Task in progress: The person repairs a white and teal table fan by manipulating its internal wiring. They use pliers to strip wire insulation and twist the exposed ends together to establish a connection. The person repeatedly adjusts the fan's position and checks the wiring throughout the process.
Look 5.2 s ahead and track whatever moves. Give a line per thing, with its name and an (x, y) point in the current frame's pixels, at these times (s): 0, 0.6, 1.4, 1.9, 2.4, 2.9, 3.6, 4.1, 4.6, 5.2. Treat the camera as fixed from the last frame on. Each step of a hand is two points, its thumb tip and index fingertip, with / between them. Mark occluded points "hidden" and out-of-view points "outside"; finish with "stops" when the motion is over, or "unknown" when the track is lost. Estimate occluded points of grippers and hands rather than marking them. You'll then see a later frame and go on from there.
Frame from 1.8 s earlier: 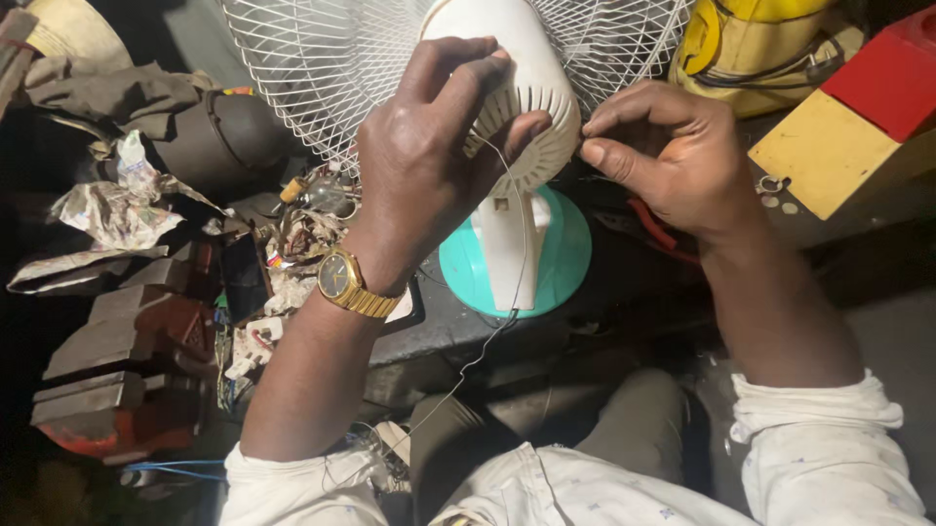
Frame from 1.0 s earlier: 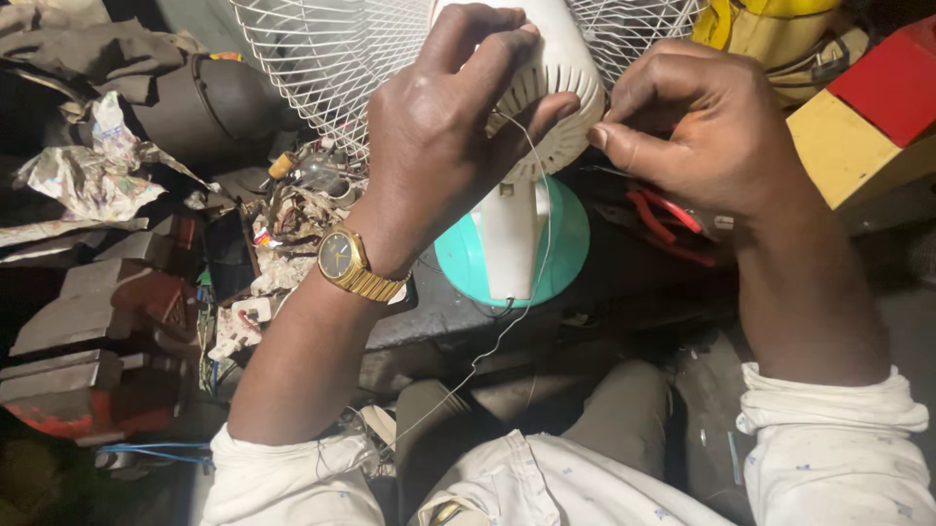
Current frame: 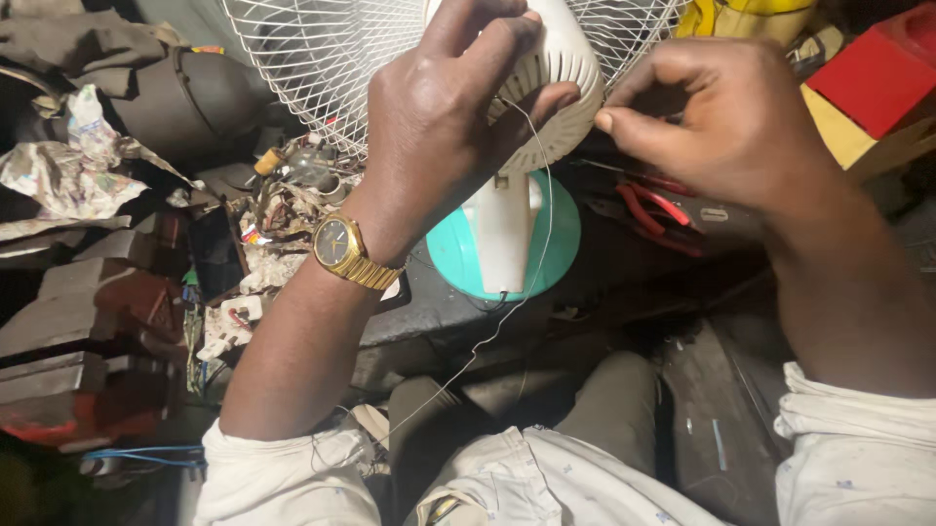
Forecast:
white and teal table fan: (535, 124) (526, 133) (534, 141) (532, 143) (530, 140) (531, 150) (526, 152) stops
left hand: (561, 100)/(527, 34) (553, 102)/(519, 37) (561, 114)/(528, 49) (562, 117)/(529, 42) (560, 116)/(524, 44) (558, 112)/(522, 42) (551, 113)/(510, 49) (549, 115)/(509, 48) (548, 122)/(511, 53) (545, 126)/(508, 59)
right hand: (613, 124)/(617, 106) (596, 131)/(603, 117) (599, 128)/(601, 140) (594, 134)/(595, 135) (605, 149)/(640, 107) (605, 137)/(619, 123) (600, 135)/(619, 133) (603, 134)/(615, 116) (588, 137)/(602, 124) (594, 149)/(607, 130)

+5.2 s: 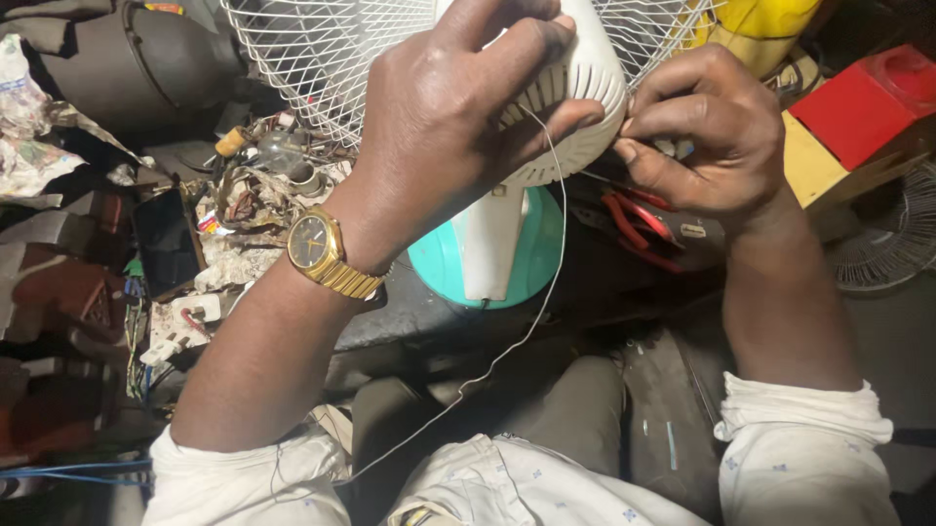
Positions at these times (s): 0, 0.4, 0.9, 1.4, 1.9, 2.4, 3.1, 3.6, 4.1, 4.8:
right hand: (617, 149)/(634, 129) (621, 148)/(633, 130) (620, 140)/(643, 125) (615, 142)/(620, 134) (612, 123)/(614, 125) (618, 125)/(630, 134) (625, 143)/(636, 129) (606, 171)/(640, 132) (613, 165)/(633, 133) (613, 175)/(625, 141)

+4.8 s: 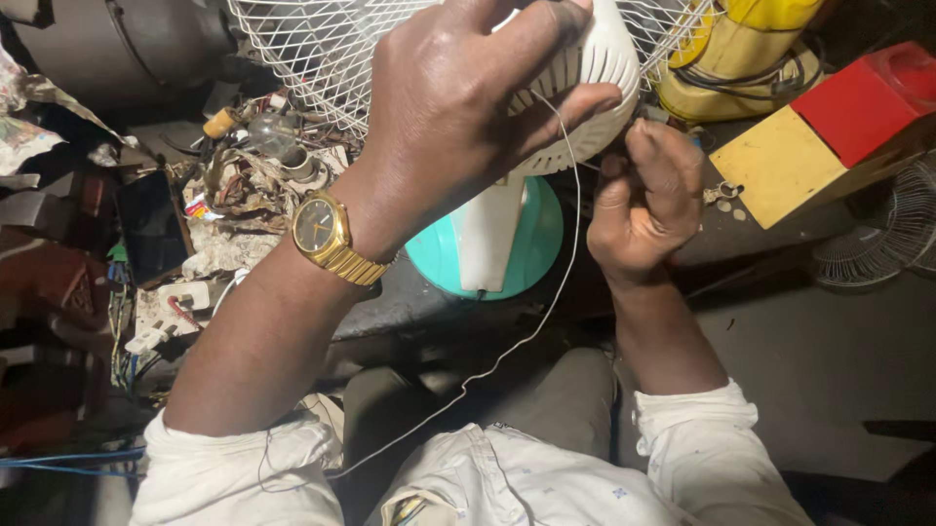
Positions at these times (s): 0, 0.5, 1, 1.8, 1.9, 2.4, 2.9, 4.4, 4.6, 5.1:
white and teal table fan: (553, 146) (549, 146) (527, 98) (500, 225) stops
thin bent metal wire: (532, 335) (529, 330) (508, 325) (529, 350) (533, 354) (555, 352) (627, 265) (562, 345) (555, 311) (579, 299)
left hand: (596, 100)/(570, 24) (588, 96)/(559, 32) (554, 112)/outside (428, 294)/(420, 219) (419, 294)/(426, 239) (434, 289)/(443, 251) (466, 377)/(485, 327) (550, 320)/(569, 320) (539, 292)/(554, 288) (550, 285)/(560, 283)
right hand: (620, 169)/(635, 134) (627, 170)/(628, 127) (597, 209)/(634, 159) (531, 274)/(522, 235) (531, 280)/(522, 242) (554, 292)/(552, 267) (623, 273)/(630, 251) (602, 326)/(601, 303) (583, 402)/(596, 389) (557, 411)/(555, 400)

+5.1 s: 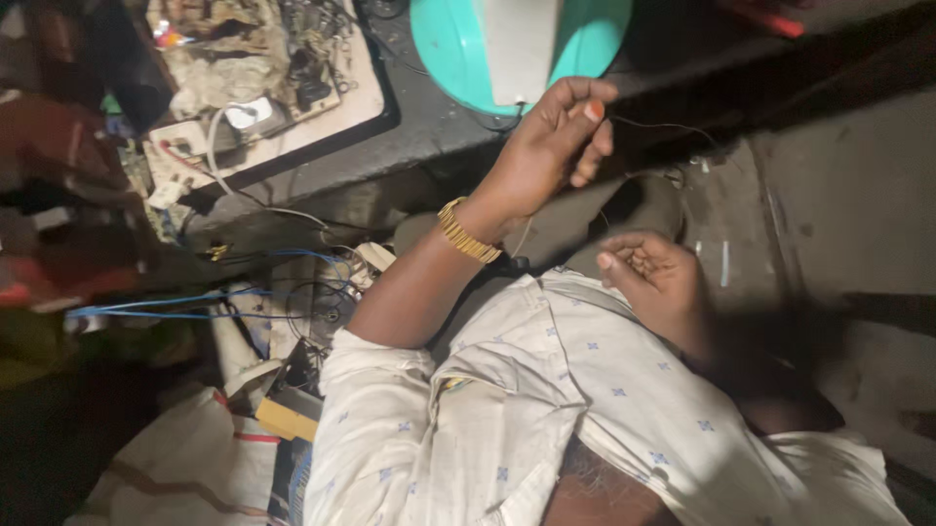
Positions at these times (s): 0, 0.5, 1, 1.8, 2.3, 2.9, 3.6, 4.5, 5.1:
thin bent metal wire: (643, 124) (655, 252) (653, 237) (641, 238) (682, 228) (626, 232) (636, 199) (644, 258) (621, 203)
left hand: (603, 109)/(617, 104) (642, 245)/(634, 227) (618, 235)/(627, 228) (618, 246)/(627, 255) (611, 244)/(621, 252) (594, 241)/(596, 232) (587, 229)/(604, 214) (555, 263)/(569, 253) (586, 241)/(601, 240)
right hand: (606, 264)/(604, 252) (676, 292)/(665, 289) (686, 264)/(677, 256) (661, 233)/(664, 227) (684, 214)/(686, 201) (650, 252)/(668, 235) (666, 206)/(685, 191) (694, 267)/(701, 242) (655, 196)/(657, 180)

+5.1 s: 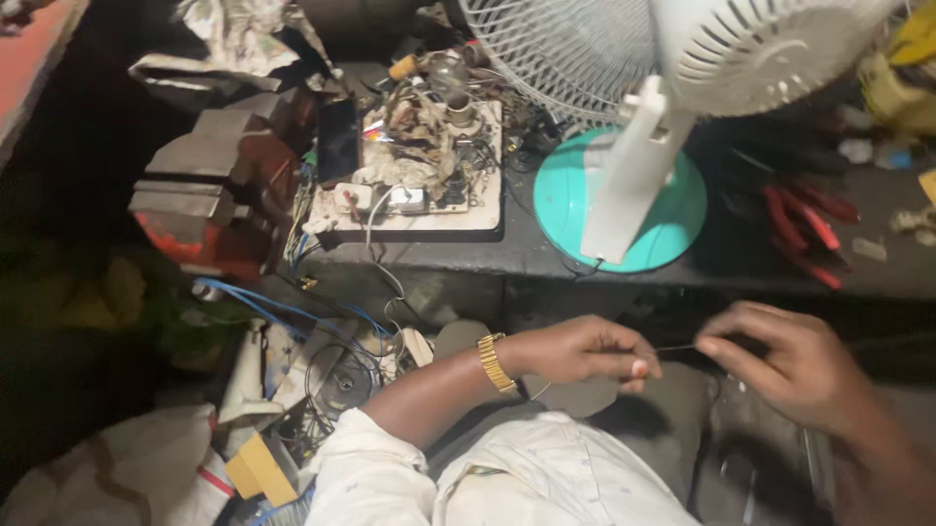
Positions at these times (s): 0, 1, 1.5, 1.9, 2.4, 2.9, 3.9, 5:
white and teal table fan: (658, 95) (658, 95) (658, 95) (649, 125) (679, 62) (672, 69) (683, 50) (683, 50)
thin bent metal wire: (676, 348) (670, 341) (704, 361) (715, 353) (731, 339) (753, 322) (733, 294) (696, 300)
left hand: (642, 368)/(653, 375) (611, 302)/(633, 305) (604, 245)/(585, 184) (639, 204)/(623, 142) (658, 208)/(629, 151) (658, 211)/(620, 158) (662, 268)/(620, 265) (669, 295)/(627, 280)
right hand: (705, 350)/(709, 338) (708, 357)/(707, 341) (799, 401)/(801, 375) (905, 470)/(901, 435) (866, 386)/(869, 359) (835, 332)/(855, 312) (814, 344)/(785, 303) (711, 329)/(720, 300)

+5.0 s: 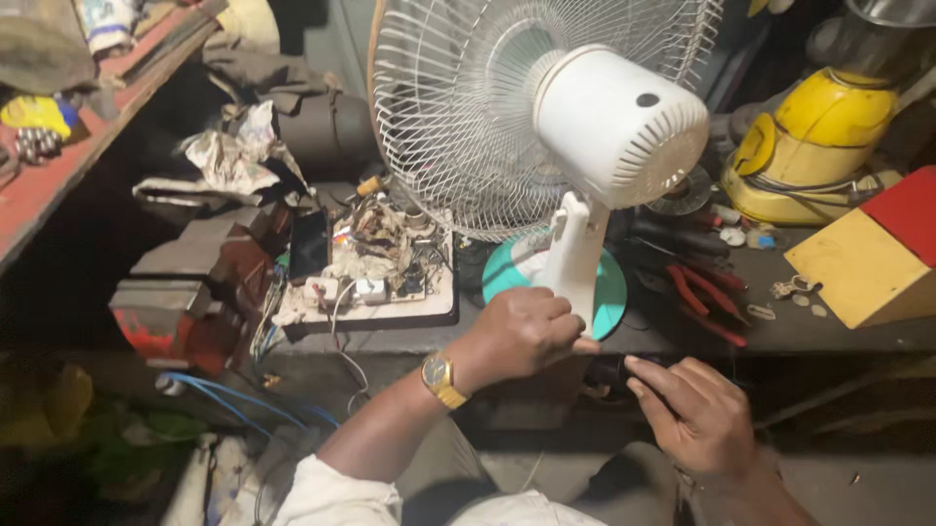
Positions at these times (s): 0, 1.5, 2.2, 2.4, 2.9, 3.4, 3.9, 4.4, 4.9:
thin bent metal wire: (614, 354) (665, 289) (714, 288) (759, 292) (759, 267) (737, 255) (701, 254) (649, 225) (631, 205)
left hand: (592, 349)/(558, 338) (589, 278)/(580, 270) (607, 259)/(603, 241) (609, 259)/(607, 242) (601, 274)/(598, 262) (570, 279)/(568, 271) (540, 290)/(539, 282) (520, 300)/(522, 292) (508, 312)/(510, 305)
right hand: (632, 381)/(633, 354) (728, 323)/(736, 313) (777, 333)/(786, 321) (803, 335)/(816, 321) (796, 315)/(808, 305) (774, 314)/(779, 293) (721, 284)/(721, 267) (658, 251)/(658, 233) (644, 227)/(638, 209)

